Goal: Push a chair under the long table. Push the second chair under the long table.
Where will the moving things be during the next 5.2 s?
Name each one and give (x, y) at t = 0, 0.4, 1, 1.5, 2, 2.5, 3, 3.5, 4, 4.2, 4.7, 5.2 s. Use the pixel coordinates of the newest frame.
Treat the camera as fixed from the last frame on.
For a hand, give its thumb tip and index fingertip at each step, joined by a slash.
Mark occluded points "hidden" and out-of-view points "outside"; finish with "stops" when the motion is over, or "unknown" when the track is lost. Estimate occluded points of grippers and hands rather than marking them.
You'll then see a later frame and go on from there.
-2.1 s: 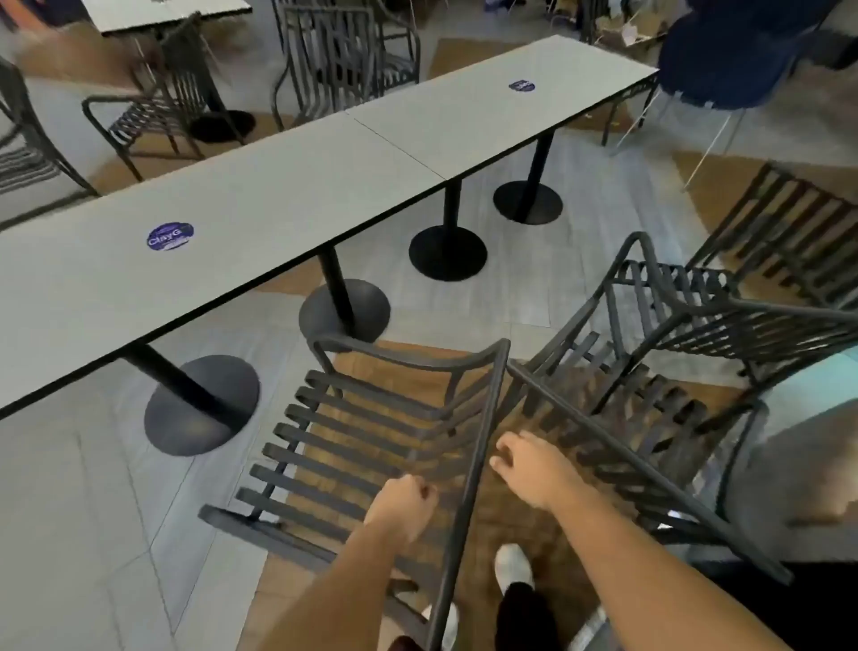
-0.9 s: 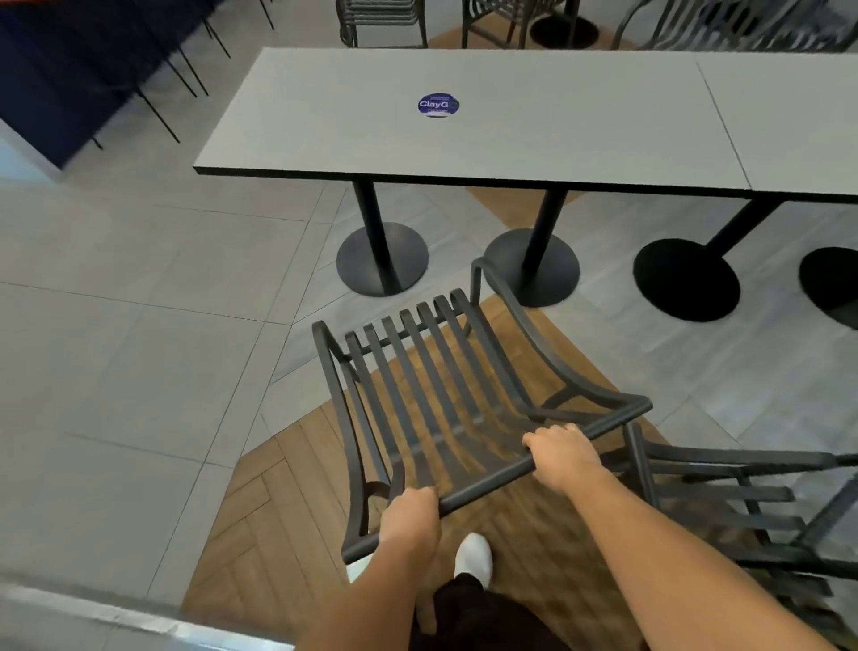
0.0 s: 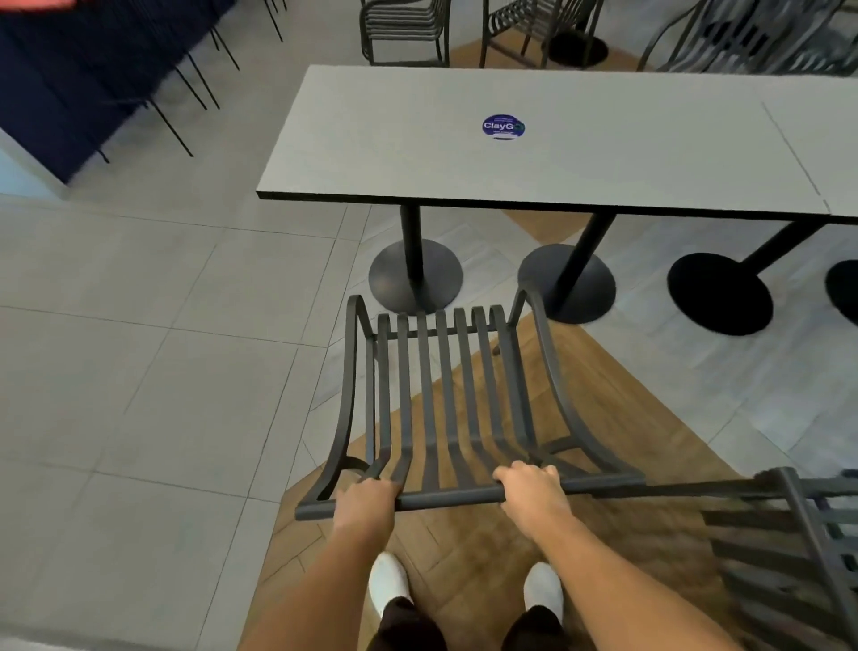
dark gray slatted armchair: (449, 416) (409, 392) (391, 341) (382, 320) (374, 319) (389, 312) stops
dark gray slatted armchair: (784, 557) (784, 557) (784, 557) (784, 557) (784, 557) (784, 557) (784, 557) (784, 557) outside outside outside outside
left hand: (379, 500)/(400, 485) (318, 458)/(339, 448) (289, 381)/(315, 377) (281, 340)/(302, 337) (308, 339)/(315, 325) (387, 294)/(391, 300) (567, 405)/(552, 398) (759, 550)/(734, 534) outside (852, 590)/outside (807, 575)/(804, 572) (790, 575)/(799, 586)
right hand: (508, 493)/(499, 481) (440, 450)/(434, 438) (407, 381)/(400, 372) (374, 348)/(382, 338) (344, 328)/(371, 320) (428, 317)/(439, 330) (626, 477)/(627, 492) outside outside outside outside outside

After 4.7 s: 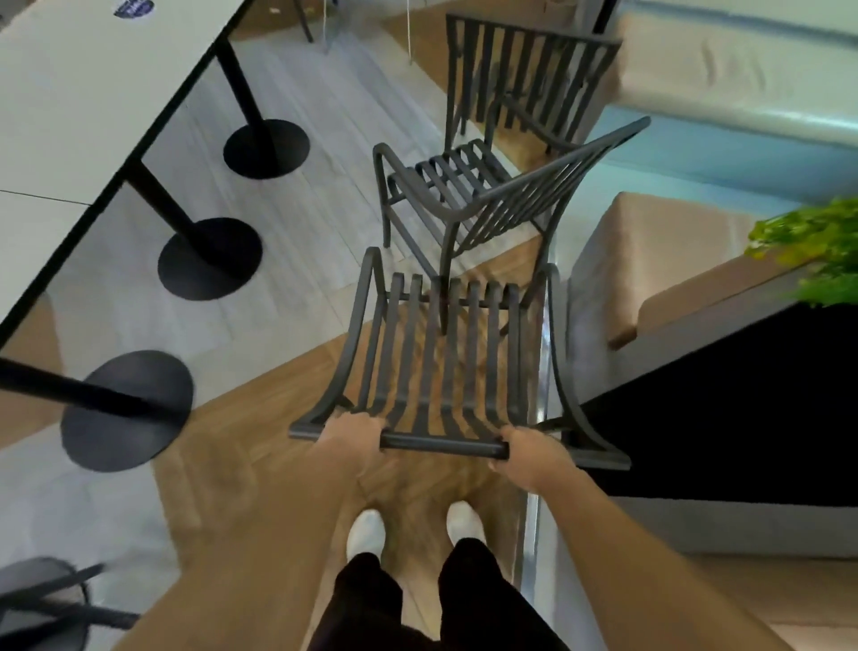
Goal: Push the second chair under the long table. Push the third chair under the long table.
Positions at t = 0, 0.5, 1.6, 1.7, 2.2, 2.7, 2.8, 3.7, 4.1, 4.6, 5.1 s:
dark gray slatted armchair: (449, 369) (445, 384) (328, 471) (315, 471) (257, 482) (224, 453) (216, 448) (173, 410) (156, 406) (133, 391) (133, 391)
left hand: (383, 444)/(386, 433) (379, 466)/(393, 448) outside/(286, 609) outside/(272, 612) outside/(216, 609) (200, 575)/(194, 559) (193, 558)/(188, 545) (165, 459)/(151, 470) (136, 385)/(140, 407) (190, 250)/(196, 267) (366, 177)/(365, 193)
right hand: (489, 461)/(498, 445) (494, 478)/(501, 465) (411, 531)/(371, 532) (399, 524)/(356, 528) (317, 488)/(282, 504) (268, 425)/(240, 447) (260, 412)/(229, 433) (204, 343)/(178, 368) (179, 368)/(174, 346) (256, 222)/(264, 227) (431, 164)/(435, 173)

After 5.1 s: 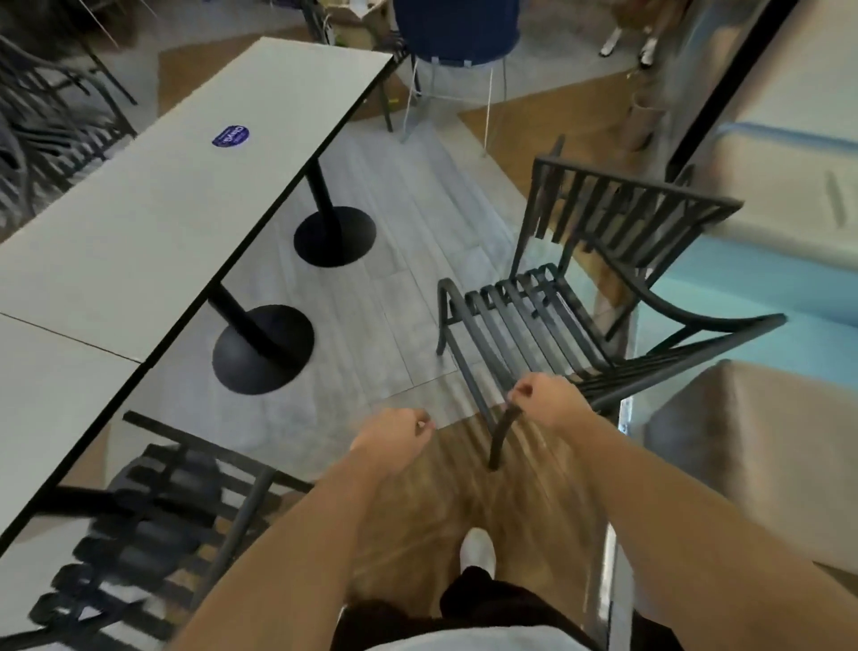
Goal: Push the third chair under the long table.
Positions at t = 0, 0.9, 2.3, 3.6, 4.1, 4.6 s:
dark gray slatted armchair: (563, 342) (563, 342) (518, 364) (377, 374) (353, 356) (341, 348)
left hand: (432, 418)/(428, 422) (588, 363)/(579, 369) (554, 404)/(554, 403) (396, 393)/(395, 392) (375, 361)/(376, 357) (358, 340)/(357, 337)
right hand: (511, 394)/(515, 400) (670, 346)/(667, 348) (640, 362)/(625, 363) (455, 311)/(438, 322) (418, 279)/(408, 292) (401, 266)/(389, 278)

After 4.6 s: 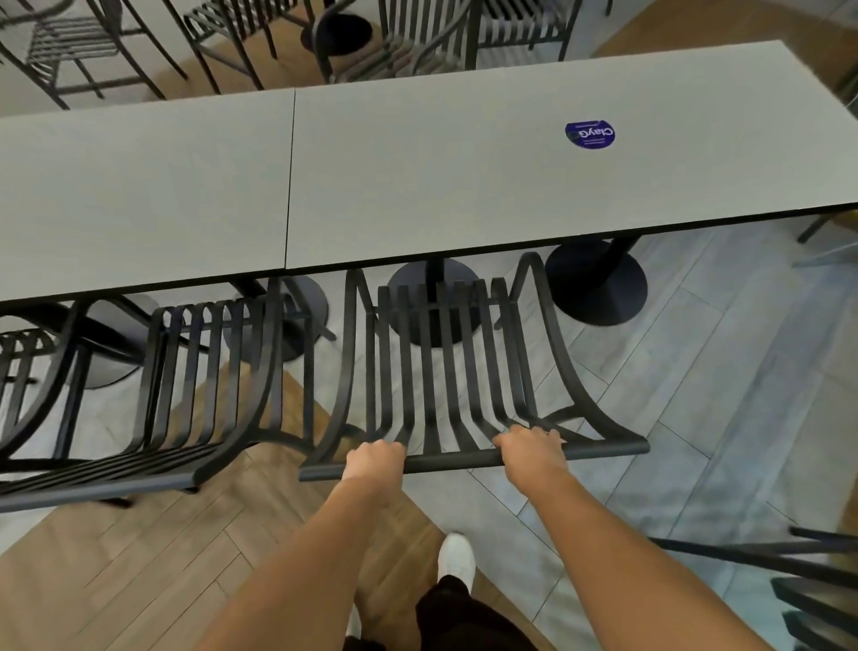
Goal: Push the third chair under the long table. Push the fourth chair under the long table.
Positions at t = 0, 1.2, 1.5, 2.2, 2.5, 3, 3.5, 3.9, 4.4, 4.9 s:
dark gray slatted armchair: (453, 383) (460, 341) stops
dark gray slatted armchair: (818, 591) (818, 591) (818, 591) (818, 591) outside outside outside (798, 624) (749, 527) (684, 430)
left hand: (385, 468)/(396, 457) (560, 529)/(538, 523) (707, 641)/(676, 614) outside outside outside outside outside (830, 590)/(815, 584) (754, 493)/(745, 489)
right hand: (521, 457)/(502, 444) (620, 577)/(636, 569) outside outside outside outside outside outside outside outside

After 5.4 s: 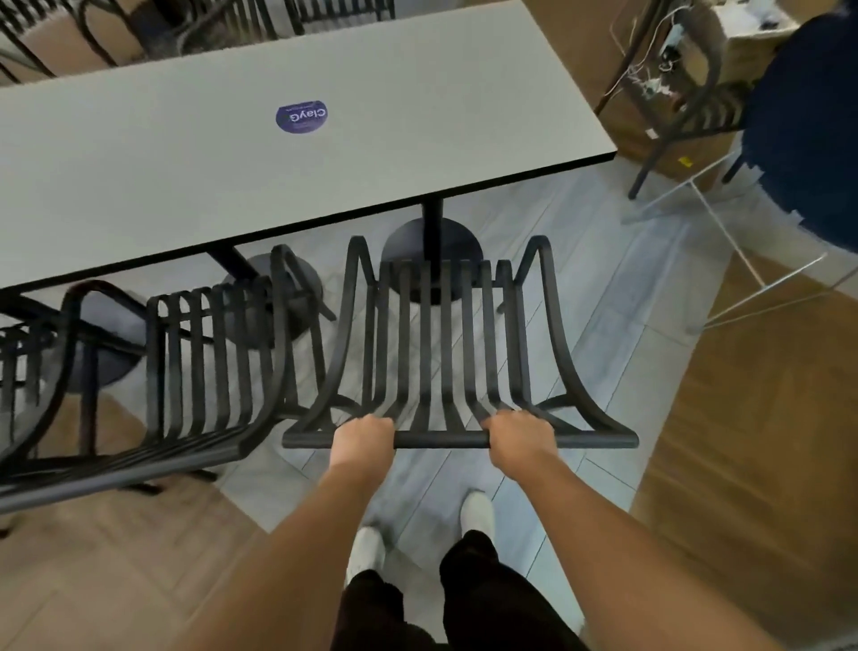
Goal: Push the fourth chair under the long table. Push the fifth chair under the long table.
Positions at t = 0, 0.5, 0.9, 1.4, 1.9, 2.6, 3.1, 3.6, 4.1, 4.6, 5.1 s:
dark gray slatted armchair: (449, 362) (445, 332) (445, 327) (426, 335) stops
left hand: (377, 432)/(381, 434) (410, 389)/(410, 392) (469, 375)/(425, 382) (517, 297)/(501, 312) (648, 220)/(639, 241) (630, 115)/(624, 133) (611, 29)/(606, 50) outside outside outside outside
right hand: (504, 439)/(489, 430) (527, 378)/(508, 374) (516, 370)/(509, 361) (527, 315)/(534, 318) (680, 215)/(683, 222) (667, 118)/(672, 126) (651, 36)/(660, 41) outside outside outside outside

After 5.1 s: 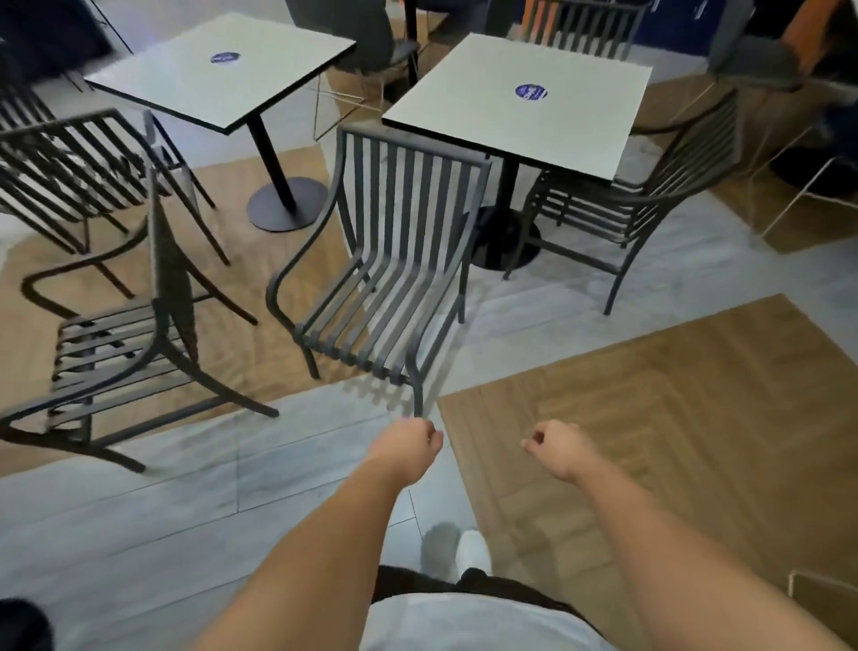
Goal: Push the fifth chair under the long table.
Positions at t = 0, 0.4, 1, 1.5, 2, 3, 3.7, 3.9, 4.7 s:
dark gray slatted armchair: (382, 282) (382, 282) (382, 282) (382, 282) (382, 282) (388, 293) (369, 319) (368, 336) (364, 396)
left hand: (437, 430)/(425, 451) (452, 328)/(446, 345) (397, 234)/(398, 250) (392, 193)/(397, 208) (421, 177)/(429, 188) (444, 138)/(451, 152) (439, 174)/(437, 183) (441, 192)/(439, 199) (445, 248)/(440, 253)
right hand: (525, 444)/(538, 454) (521, 315)/(530, 323) (432, 194)/(443, 200) (410, 158)/(418, 161) (412, 133)/(416, 136) (400, 141)/(388, 153) (388, 165)/(381, 173) (387, 180)/(382, 190) (386, 229)/(379, 240)

